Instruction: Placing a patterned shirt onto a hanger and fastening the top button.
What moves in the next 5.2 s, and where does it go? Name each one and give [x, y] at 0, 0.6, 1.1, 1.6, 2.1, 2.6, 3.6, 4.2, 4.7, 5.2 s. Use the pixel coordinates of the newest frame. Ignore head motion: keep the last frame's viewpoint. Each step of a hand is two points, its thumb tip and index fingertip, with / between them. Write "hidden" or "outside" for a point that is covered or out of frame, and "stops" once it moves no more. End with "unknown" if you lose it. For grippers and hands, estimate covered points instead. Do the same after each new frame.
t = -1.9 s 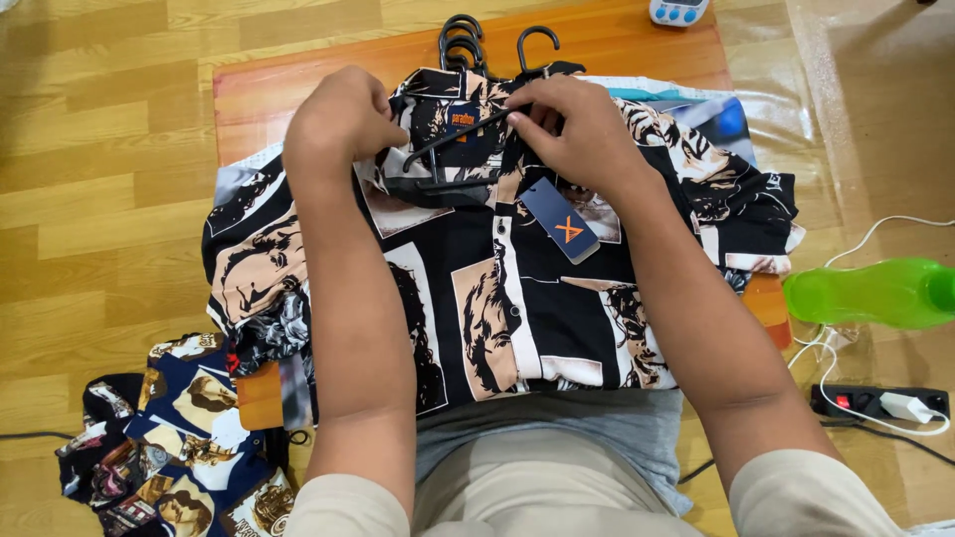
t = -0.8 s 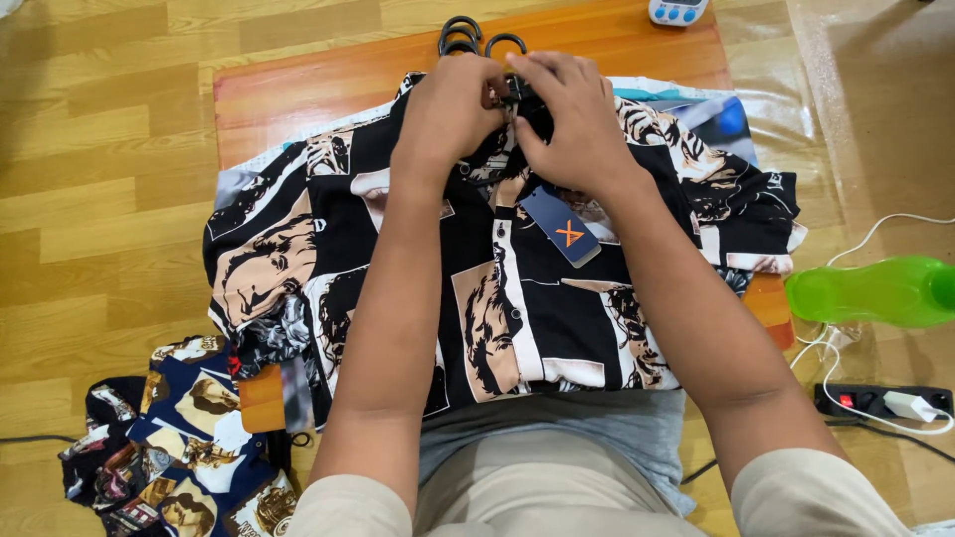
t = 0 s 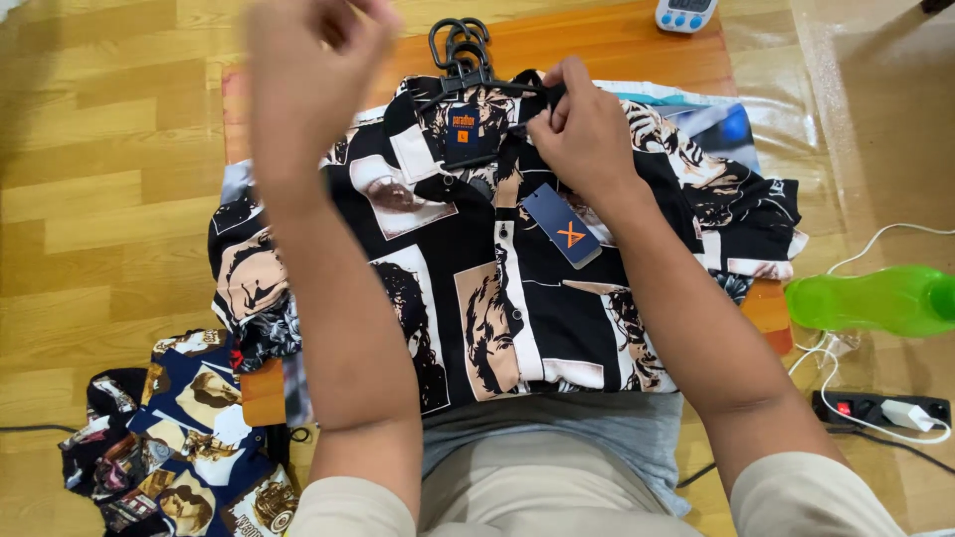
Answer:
left hand: [383, 25]/[382, 30] [457, 152]/[431, 157] [429, 149]/[437, 140] [431, 162]/[446, 161] [422, 111]/[422, 115] [452, 119]/[457, 105] [485, 152]/[483, 150] [485, 165]/[486, 156] [489, 163]/[488, 145] [489, 162]/[491, 152]
right hand: [543, 115]/[546, 89] [528, 93]/[518, 87] [514, 113]/[503, 87] [507, 111]/[519, 101] [515, 105]/[513, 96] [501, 121]/[500, 102] [493, 150]/[493, 146] [487, 157]/[491, 153] [493, 151]/[493, 150] [505, 149]/[492, 149]

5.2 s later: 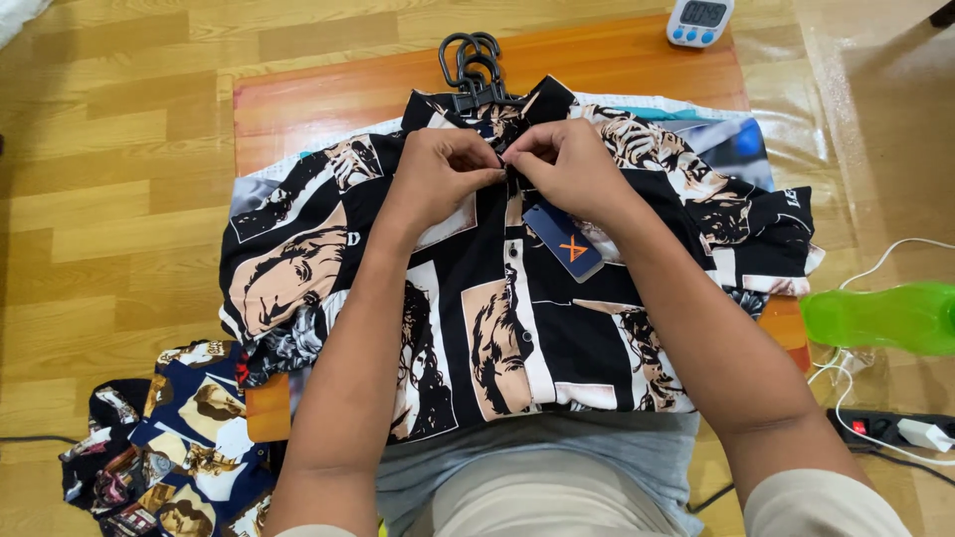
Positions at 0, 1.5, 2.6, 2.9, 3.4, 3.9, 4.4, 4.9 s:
left hand: [501, 175]/[503, 166] [487, 165]/[499, 142] [495, 169]/[493, 143] [492, 165]/[489, 139] [492, 168]/[489, 141] [469, 136]/[484, 111] [487, 145]/[468, 144] [475, 127]/[451, 125]
right hand: [517, 162]/[504, 162] [505, 169]/[495, 157] [497, 175]/[493, 161] [495, 173]/[490, 158] [504, 167]/[500, 158] [508, 149]/[500, 124] [509, 131]/[524, 118] [530, 105]/[535, 100]

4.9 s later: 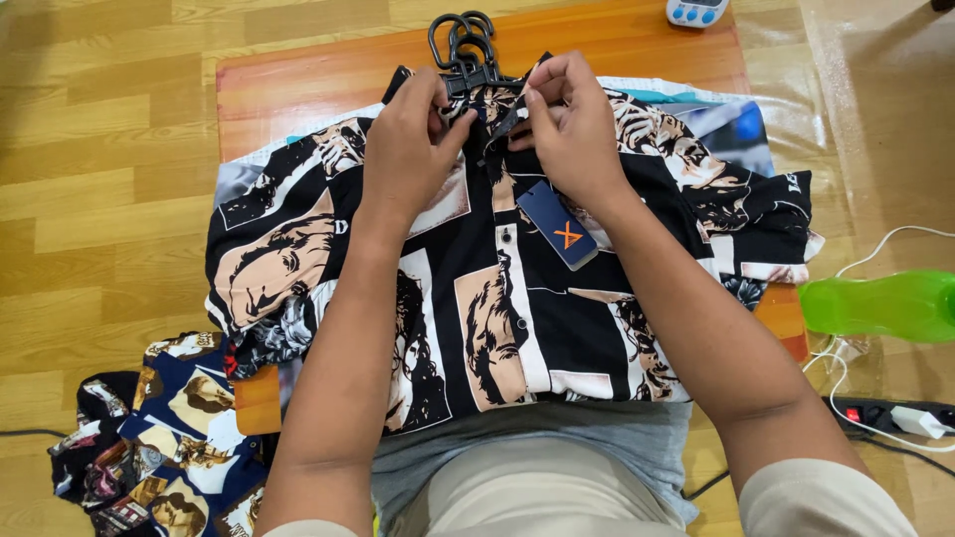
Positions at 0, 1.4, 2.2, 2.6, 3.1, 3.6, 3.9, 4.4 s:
left hand: [470, 115]/[446, 113] [496, 118]/[501, 105] [494, 118]/[499, 113] [489, 117]/[497, 110] [494, 120]/[500, 111] [492, 117]/[494, 119] [495, 117]/[495, 120] [437, 98]/[423, 82]
right hand: [526, 93]/[531, 87] [504, 121]/[514, 99] [502, 122]/[513, 99] [510, 114]/[509, 102] [501, 125]/[507, 107] [498, 124]/[508, 103] [506, 121]/[524, 97] [534, 88]/[539, 82]

